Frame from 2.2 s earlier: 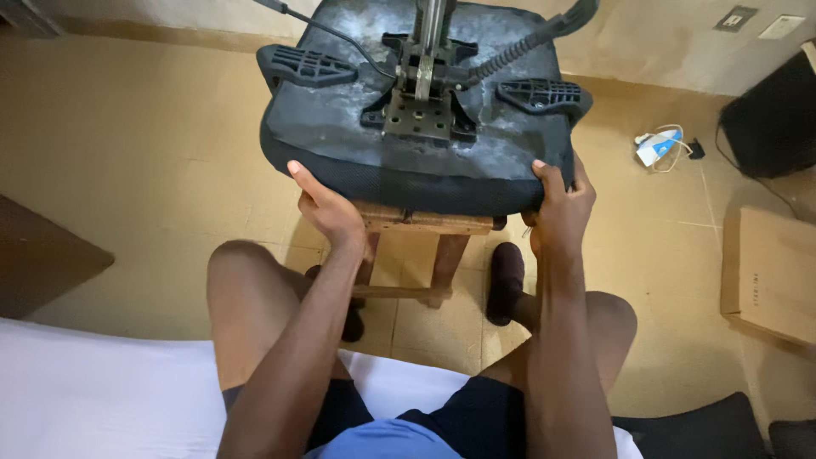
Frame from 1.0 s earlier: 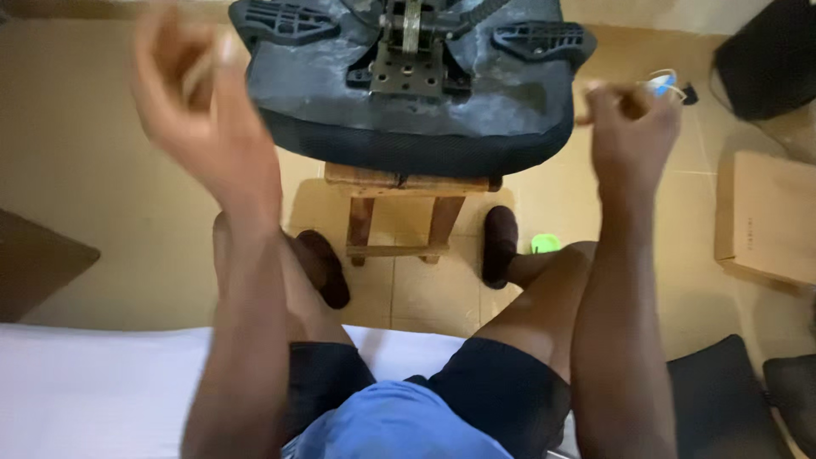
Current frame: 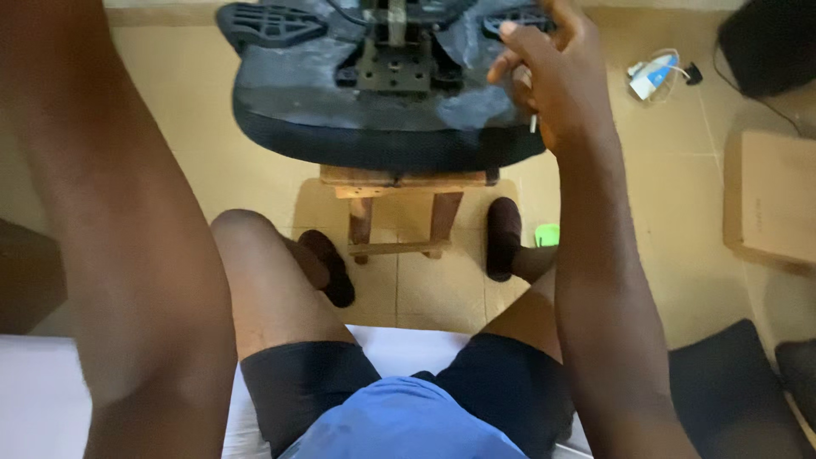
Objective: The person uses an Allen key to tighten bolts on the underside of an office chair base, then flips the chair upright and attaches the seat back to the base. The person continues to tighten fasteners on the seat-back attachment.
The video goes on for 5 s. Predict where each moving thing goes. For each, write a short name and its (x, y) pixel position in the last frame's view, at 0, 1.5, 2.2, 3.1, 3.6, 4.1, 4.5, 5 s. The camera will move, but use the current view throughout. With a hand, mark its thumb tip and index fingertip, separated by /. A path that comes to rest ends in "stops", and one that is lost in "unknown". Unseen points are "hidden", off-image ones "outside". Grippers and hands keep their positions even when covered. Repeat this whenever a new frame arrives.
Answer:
black mesh chair backrest: (727, 395) (727, 395) (727, 395) (747, 428) (804, 425) outside outside outside
left hand: outside (757, 363)/(747, 364) (641, 361)/(622, 331) (621, 378)/(624, 348) (675, 437)/(677, 432) outside outside outside
right hand: (512, 29)/outside outside outside outside outside outside outside outside

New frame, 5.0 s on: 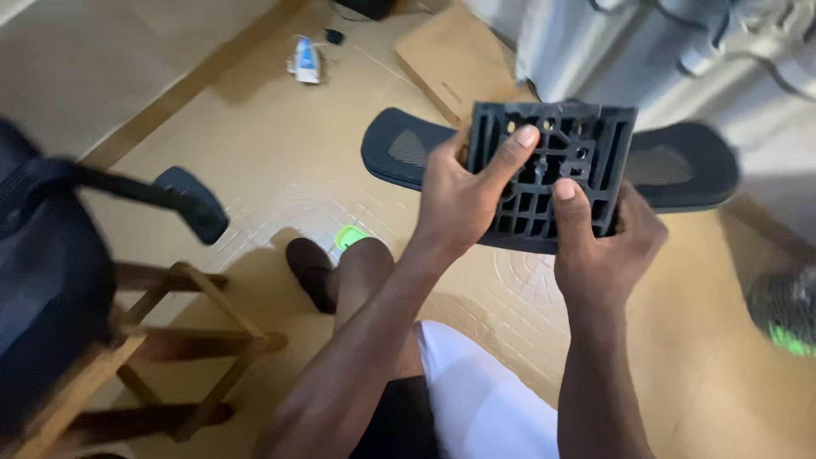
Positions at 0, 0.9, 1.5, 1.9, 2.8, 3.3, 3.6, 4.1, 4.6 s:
black office chair seat with mechanism: (38, 280) (38, 280) (38, 280) (38, 280) (38, 280) (38, 280) (38, 280) (38, 280) outside
black mesh chair backrest: (548, 172) (200, 368) (254, 362) (224, 364) (253, 383) (248, 368) (250, 365) (257, 360) (259, 358)
left hand: (527, 139)/(527, 142) outside outside/(1, 445) outside (34, 416)/(63, 384) outside/(9, 353) outside/(23, 352) (4, 334)/(46, 337) (3, 338)/(37, 333)
right hand: (566, 180)/(573, 185) outside outside outside/(31, 337) (108, 371)/(153, 387) (102, 322)/(156, 351) (84, 312)/(158, 324) outside/(34, 199) (12, 195)/(28, 202)

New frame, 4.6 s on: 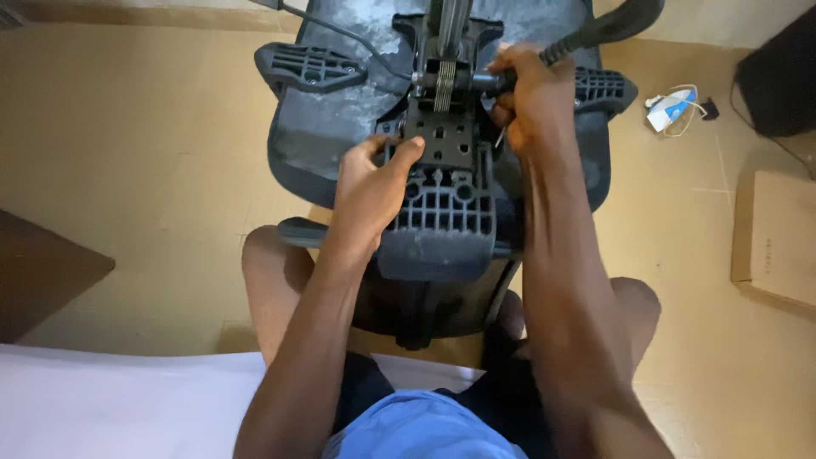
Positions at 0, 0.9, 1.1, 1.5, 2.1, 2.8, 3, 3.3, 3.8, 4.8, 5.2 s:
black office chair seat with mechanism: (441, 96) (438, 99) (440, 97) (435, 114) stops
black mesh chair backrest: (427, 280) (432, 298) (428, 296) (427, 299) (430, 291) (371, 264) stops
silver Allen key: (501, 136) hidden hidden hidden hidden (679, 322) (728, 328) (698, 299) hidden hidden (580, 306)
left hand: (417, 144)/(410, 151) (415, 142)/(381, 138) (415, 137)/(387, 121) (396, 135)/(399, 130) (389, 129)/(376, 131) (657, 266)/(664, 249) (707, 288)/(713, 283) (680, 233)/(683, 246) (587, 257)/(585, 261) (545, 274)/(537, 270) (540, 266)/(529, 273)
right hand: (506, 52)/(505, 65) (503, 63)/(506, 80) (496, 64)/(503, 79) (517, 104)/(518, 98) (487, 153)/(493, 142) (683, 269)/(675, 250) (766, 315)/(746, 277) (741, 289)/(724, 259) (606, 275)/(599, 269) (567, 282)/(572, 286) (553, 282)/(554, 282)

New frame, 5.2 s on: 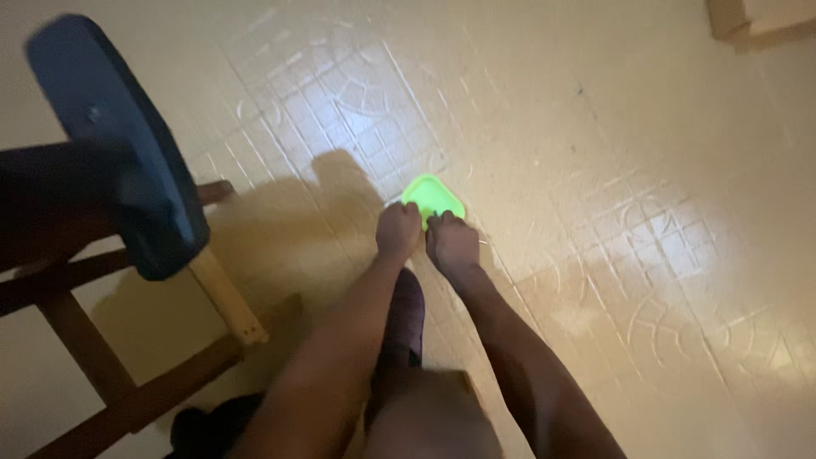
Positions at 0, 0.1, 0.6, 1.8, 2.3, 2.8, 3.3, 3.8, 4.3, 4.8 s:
left hand: (412, 204)/(407, 215) (409, 205)/(407, 216) (421, 214)/(425, 220) unknown
right hand: (429, 229)/(433, 225) (430, 232)/(433, 225) (433, 214)/(438, 210) unknown

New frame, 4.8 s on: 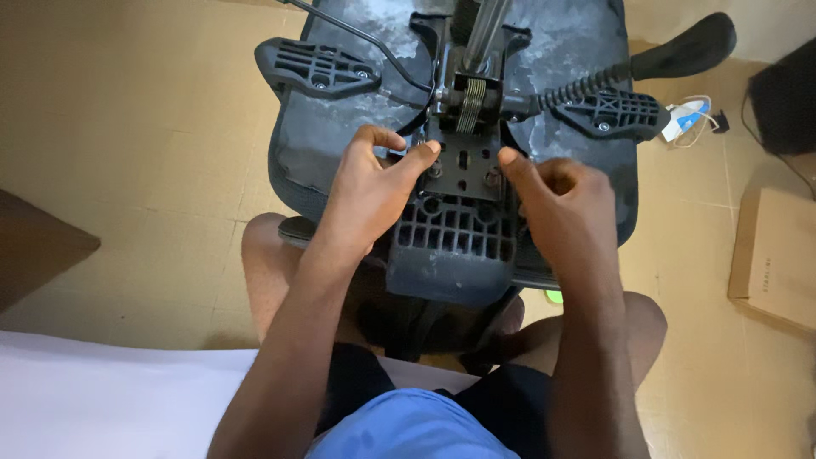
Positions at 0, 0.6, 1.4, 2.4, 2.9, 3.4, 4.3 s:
silver Allen key: hidden hidden (535, 157) hidden hidden hidden (505, 114)
black bolt: hidden hidden hidden (396, 144) (411, 122) (411, 127) (393, 122)
left hand: (434, 145)/(405, 147) (436, 148)/(406, 152) (430, 138)/(416, 153) (425, 132)/(414, 143) (432, 124)/(435, 106) (430, 125)/(435, 117) (430, 119)/(437, 106)
right hand: (506, 157)/(521, 197) (496, 162)/(506, 209) (539, 157)/(525, 145) (484, 115)/(459, 109) (482, 129)/(451, 125) (483, 121)/(452, 110) (518, 63)/(476, 46)

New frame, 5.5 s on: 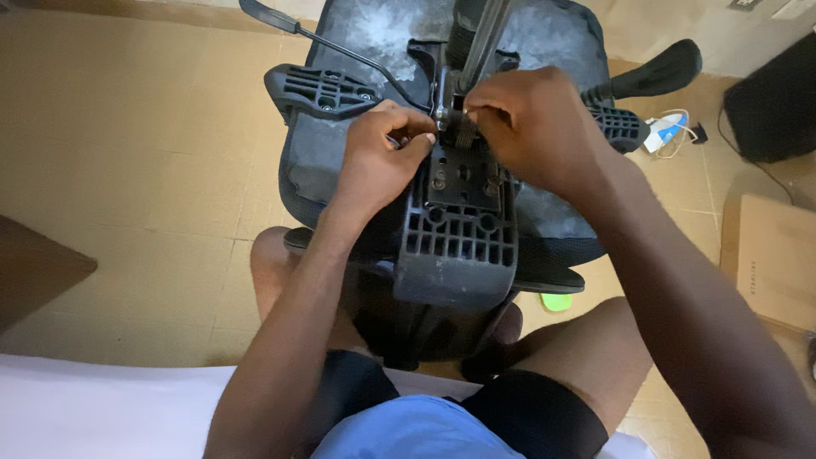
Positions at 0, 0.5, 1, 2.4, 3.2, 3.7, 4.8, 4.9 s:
silver Allen key: hidden (459, 131) (467, 121) (476, 134) (469, 133) (476, 133) (496, 131) (494, 134)
black bolt: (405, 140) (439, 137) (439, 127) (445, 141) (445, 139) hidden hidden hidden
left hand: (429, 138)/(430, 128) (433, 140)/(433, 128) (434, 132)/(427, 128) (438, 145)/(439, 138) (445, 145)/(445, 145) (453, 140)/(443, 145) (460, 135)/(461, 140) (458, 134)/(460, 140)
right hand: (476, 114)/(470, 105) (479, 123)/(470, 114) (482, 126)/(474, 113) (499, 131)/(491, 116) (494, 128)/(491, 118) (497, 128)/(491, 122) (475, 154)/(467, 132) (475, 151)/(469, 135)

